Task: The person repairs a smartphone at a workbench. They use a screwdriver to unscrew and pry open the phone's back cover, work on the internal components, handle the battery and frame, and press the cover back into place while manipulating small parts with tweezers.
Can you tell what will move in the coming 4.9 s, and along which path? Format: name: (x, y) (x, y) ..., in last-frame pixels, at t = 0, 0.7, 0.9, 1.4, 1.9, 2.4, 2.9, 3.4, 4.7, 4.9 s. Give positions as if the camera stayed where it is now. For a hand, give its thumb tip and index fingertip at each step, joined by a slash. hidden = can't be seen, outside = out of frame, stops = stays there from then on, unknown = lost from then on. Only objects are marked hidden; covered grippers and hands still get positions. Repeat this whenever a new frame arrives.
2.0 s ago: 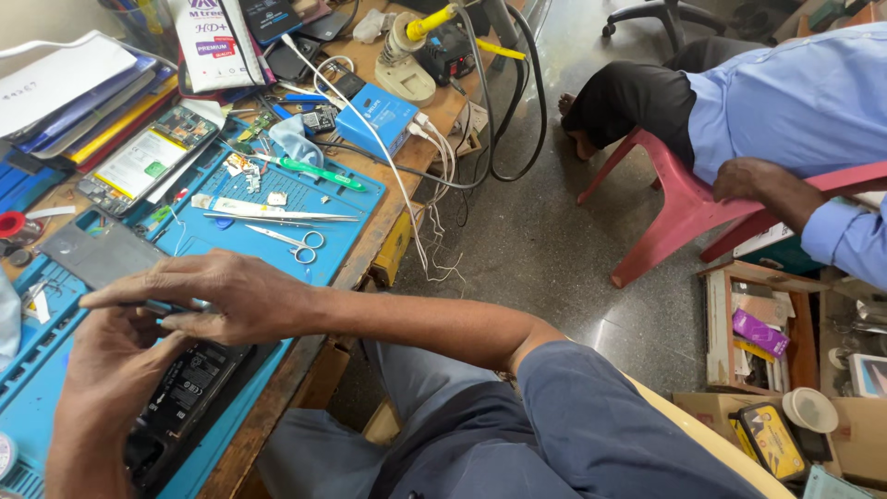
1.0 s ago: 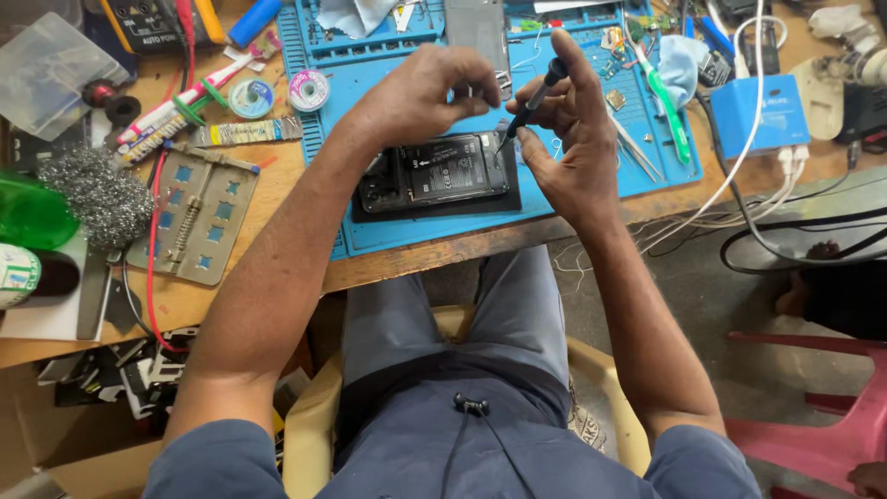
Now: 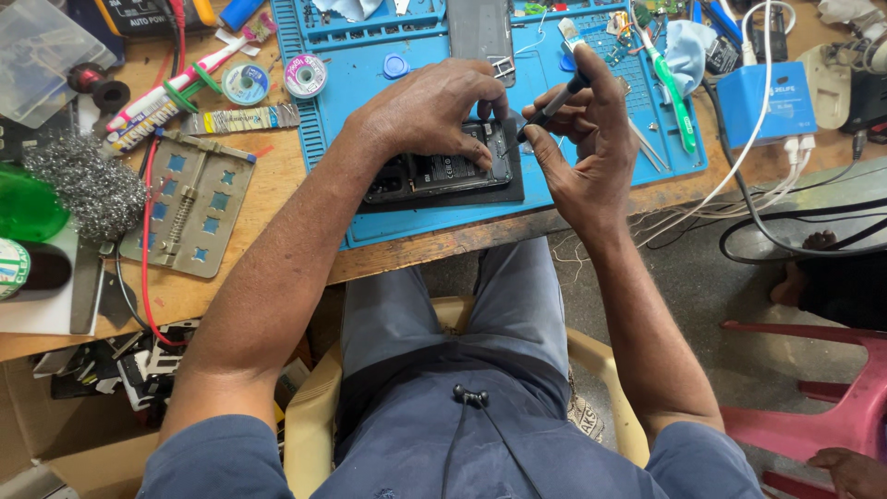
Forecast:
black and silver precision screwdriver: (552, 105) (522, 125) (534, 127) (536, 121) (535, 117) (531, 122) (540, 124) (563, 112) (600, 94) (631, 108)
opened black smartphone: (438, 164) (431, 178) (436, 185) (433, 181) (434, 177) (437, 175) (438, 168) stops
left hand: (486, 171)/(496, 120) (498, 174)/(522, 118) (526, 159)/(550, 97) (532, 168)/(550, 65) (524, 161)/(541, 75) (510, 142)/(541, 72) outside (473, 83)/(477, 78) (495, 132)/(500, 128) (502, 129)/(504, 129)
right hand: (528, 132)/(586, 63) (514, 151)/(536, 84) (527, 146)/(550, 82) (521, 136)/(544, 74) (522, 133)/(539, 77) (523, 143)/(549, 82) (522, 147)/(553, 75) (538, 135)/(607, 51) (571, 107)/(675, 51) (602, 111)/(721, 74)

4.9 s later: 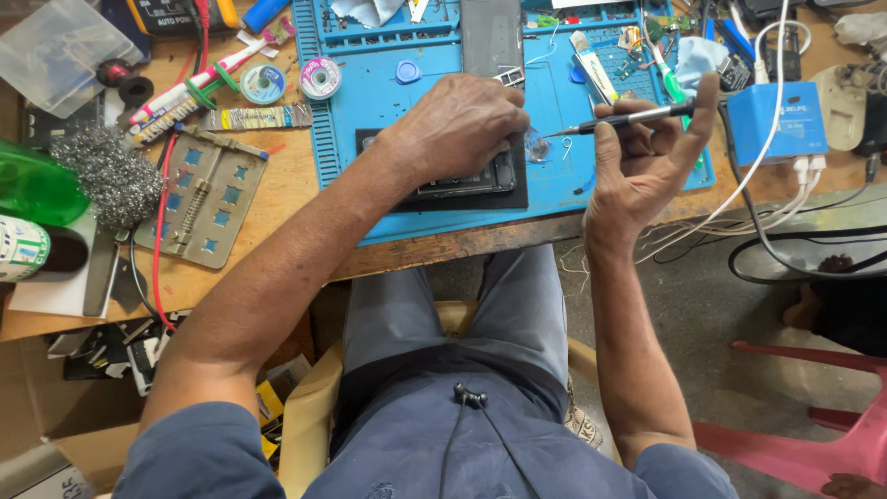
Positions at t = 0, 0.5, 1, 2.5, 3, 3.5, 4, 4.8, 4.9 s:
black and silver precision screwdriver: (626, 119) (613, 142) (585, 157) (550, 141) (559, 143) (557, 145) (576, 143) (652, 150) (652, 150)
left hand: (503, 134)/(505, 134) (506, 133)/(520, 135) (502, 111)/(510, 109) (550, 191)/(569, 108) (542, 177)/(573, 115) (538, 184)/(560, 124) (501, 184)/(506, 175) (512, 181)/(522, 177) (513, 182)/(525, 174)
right hand: (599, 121)/(713, 89) (580, 153)/(680, 111) (558, 167)/(634, 118) (545, 154)/(565, 99) (542, 162)/(576, 109) (539, 166)/(577, 102) (552, 161)/(636, 93) (621, 161)/(732, 122) (622, 158)/(735, 124)

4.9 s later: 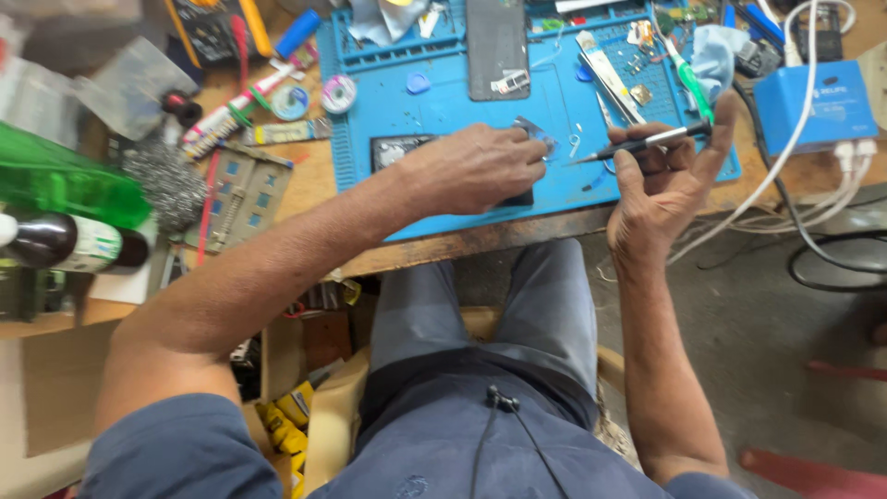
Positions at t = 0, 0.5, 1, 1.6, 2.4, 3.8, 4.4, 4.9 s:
black and silver precision screwdriver: (647, 141) (646, 140) (637, 140) (556, 152) (508, 154) (516, 135) stops
left hand: (508, 179)/(519, 171) (507, 174)/(514, 160) (399, 95)/(408, 92) (471, 193)/(480, 154) (467, 198)/(475, 161) (515, 169)/(533, 104) (512, 171)/(531, 106) (490, 159)/(510, 96)
right hand: (616, 151)/(732, 110) (618, 156)/(722, 107) (612, 160)/(717, 109) (536, 169)/(590, 115) (496, 172)/(505, 112) (499, 162)/(516, 103) (508, 158)/(521, 104) (508, 164)/(530, 97)

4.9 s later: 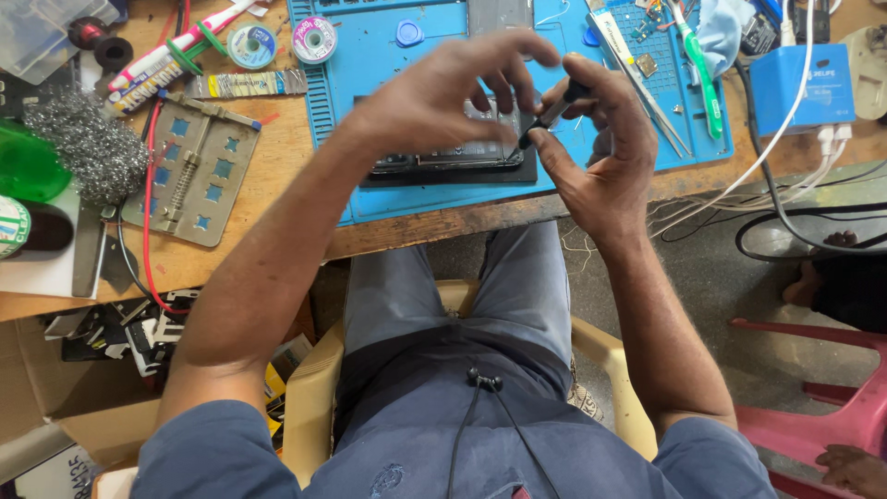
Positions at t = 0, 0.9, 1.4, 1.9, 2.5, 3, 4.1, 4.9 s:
black and silver precision screwdriver: (549, 115) (594, 103) (628, 86) (602, 93) (564, 82) (579, 81) (584, 86) (581, 88)
left hand: (508, 133)/(541, 61) (506, 152)/(502, 141) (380, 48)/(383, 42) (446, 84)/(438, 65) (474, 140)/(490, 97) (494, 123)/(501, 103) (470, 86)/(475, 81) (477, 98)/(479, 86)
right hand: (531, 140)/(574, 65) (571, 120)/(691, 53) (594, 106)/(715, 47) (578, 104)/(685, 54) (544, 97)/(624, 37) (554, 95)/(649, 42) (563, 95)/(649, 48) (559, 95)/(644, 48)

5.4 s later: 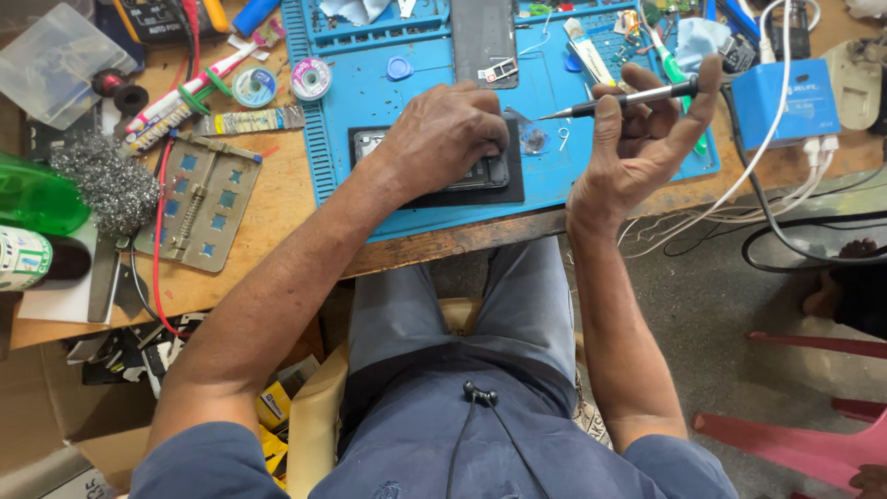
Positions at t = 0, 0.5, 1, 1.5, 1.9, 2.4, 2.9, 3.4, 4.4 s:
black and silver precision screwdriver: (626, 100) (630, 106) (557, 125) (558, 124) (576, 120) (608, 109) (567, 128) (580, 122) (537, 131)
right hand: (600, 98)/(712, 76) (610, 104)/(715, 82) (533, 133)/(600, 83) (536, 134)/(601, 83) (554, 126)/(636, 88) (585, 111)/(686, 84) (547, 133)/(628, 90) (556, 129)/(643, 94) (514, 138)/(561, 91)

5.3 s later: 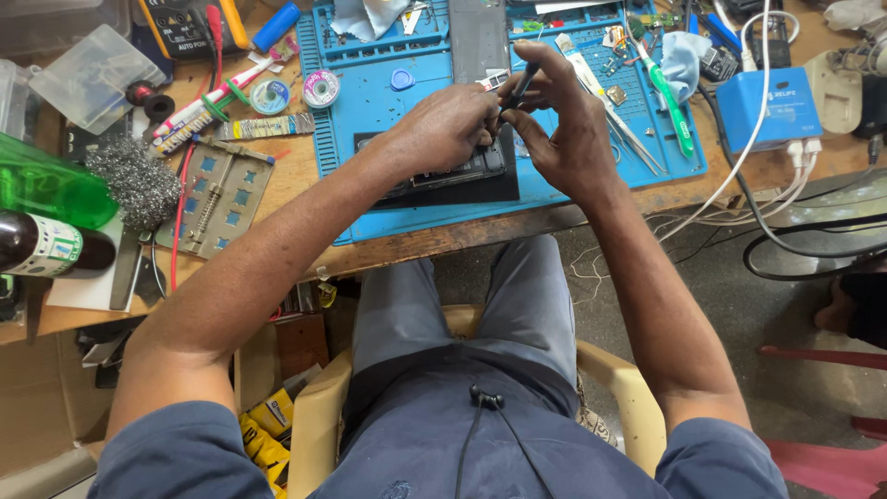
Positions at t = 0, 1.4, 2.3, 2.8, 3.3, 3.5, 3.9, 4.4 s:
black and silver precision screwdriver: (517, 91) (512, 92) (615, 120) (607, 124) stops
left hand: (486, 139)/(486, 132) (489, 139)/(486, 129) (482, 138)/(486, 128) (402, 76)/(394, 75) (381, 87)/(394, 83) (441, 116)/(441, 109) (486, 128)/(484, 131) (484, 137)/(490, 129)
right hand: (503, 116)/(522, 49) (509, 101)/(518, 45) (603, 129)/(662, 92) (596, 131)/(656, 90) stops

